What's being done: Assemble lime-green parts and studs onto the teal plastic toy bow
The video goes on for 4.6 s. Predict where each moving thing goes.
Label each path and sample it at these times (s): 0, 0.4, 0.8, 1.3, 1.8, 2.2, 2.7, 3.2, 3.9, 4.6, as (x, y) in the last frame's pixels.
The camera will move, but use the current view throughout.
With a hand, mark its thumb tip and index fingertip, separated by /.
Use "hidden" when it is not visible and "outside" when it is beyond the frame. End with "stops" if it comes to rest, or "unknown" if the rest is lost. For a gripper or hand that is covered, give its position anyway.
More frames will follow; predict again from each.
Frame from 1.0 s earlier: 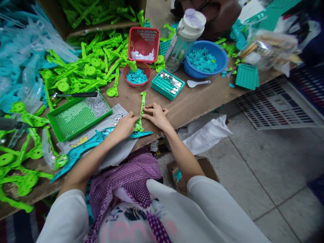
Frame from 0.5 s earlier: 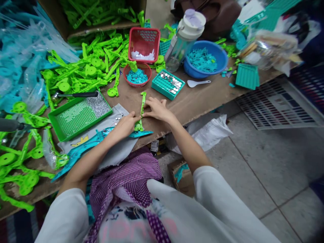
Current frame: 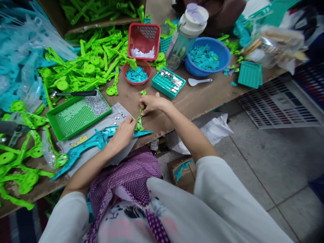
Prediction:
left hand: (132, 126)/(137, 124) (134, 123)/(139, 122) (129, 128)/(137, 124) (129, 126)/(136, 126) (126, 128)/(131, 126) (119, 129)/(125, 128) (118, 130)/(124, 129) (115, 129)/(123, 130) (117, 125)/(127, 123) (140, 109)/(141, 105)
right hand: (142, 115)/(144, 110) (142, 115)/(144, 111) (141, 115)/(143, 111) (141, 119)/(138, 118) (138, 122)/(137, 120) (138, 121)/(137, 122) (126, 133)/(125, 130) (127, 133)/(126, 131) (146, 115)/(142, 113) (146, 109)/(142, 107)

